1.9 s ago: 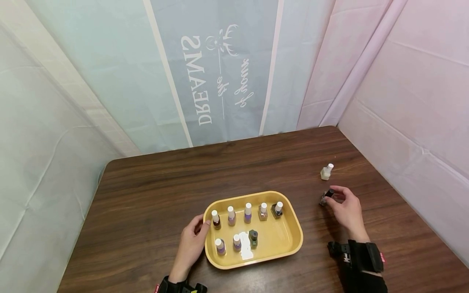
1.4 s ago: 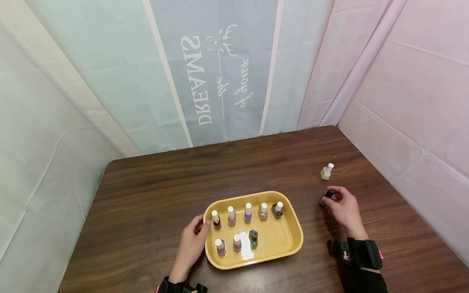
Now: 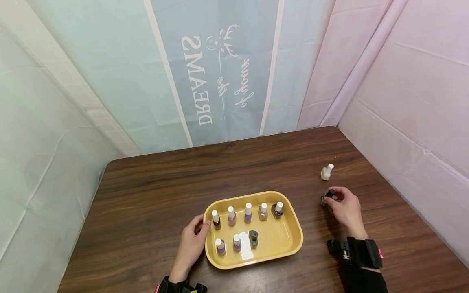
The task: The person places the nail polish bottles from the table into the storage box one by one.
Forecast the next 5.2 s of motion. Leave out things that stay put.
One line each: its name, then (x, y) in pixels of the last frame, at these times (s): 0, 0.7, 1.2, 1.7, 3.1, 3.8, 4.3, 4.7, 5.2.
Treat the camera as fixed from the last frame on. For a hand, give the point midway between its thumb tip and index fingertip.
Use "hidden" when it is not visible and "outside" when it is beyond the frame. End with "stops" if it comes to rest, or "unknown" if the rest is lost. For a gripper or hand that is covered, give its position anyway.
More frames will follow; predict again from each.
glitter nail polish bottle with black cap: (327, 198) (326, 197) (326, 196) (324, 194) (299, 200) (290, 207) (283, 214) (278, 220) (274, 226)
right hand: (334, 195) (333, 196) (334, 194) (331, 192) (304, 199) (295, 206) (287, 216) (281, 223) (277, 229)

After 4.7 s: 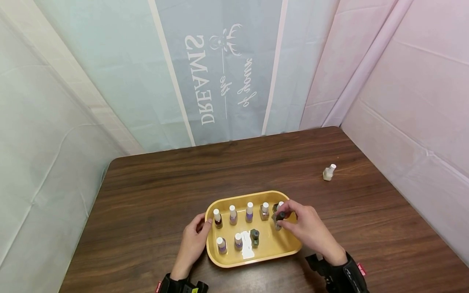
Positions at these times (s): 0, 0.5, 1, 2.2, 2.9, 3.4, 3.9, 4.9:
glitter nail polish bottle with black cap: (279, 220) (275, 226) (273, 230) stops
right hand: (282, 222) (278, 228) (276, 233) (276, 234) (276, 235) (274, 235) (272, 229) (323, 179)

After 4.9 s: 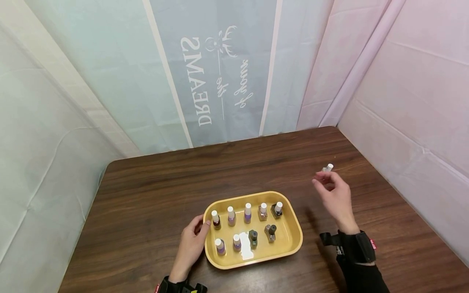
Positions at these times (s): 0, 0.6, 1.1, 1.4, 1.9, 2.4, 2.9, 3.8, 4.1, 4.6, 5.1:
right hand: (320, 179) (341, 170) (337, 170) (334, 169) stops

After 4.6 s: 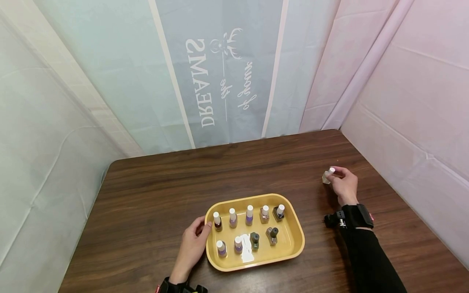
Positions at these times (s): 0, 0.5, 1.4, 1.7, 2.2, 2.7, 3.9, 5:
cream nail polish bottle with white cap: (328, 176) (327, 177) (324, 178) (323, 178) (318, 179) (314, 181) (302, 194) (294, 208)
right hand: (335, 173) (335, 173) (332, 174) (330, 174) (327, 176) (322, 178) (309, 193) (299, 207)

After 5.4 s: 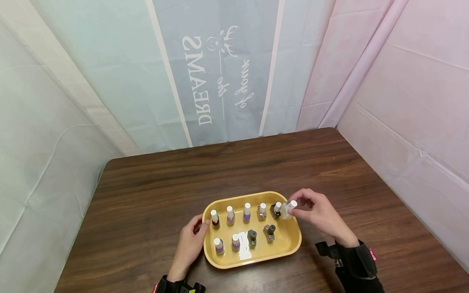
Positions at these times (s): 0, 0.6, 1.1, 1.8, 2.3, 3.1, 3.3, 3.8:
cream nail polish bottle with white cap: (288, 209) (285, 216) (285, 221) (284, 225) (284, 225) (284, 226) (283, 226) hidden
right hand: (294, 209) (292, 217) (291, 222) (289, 226) stops

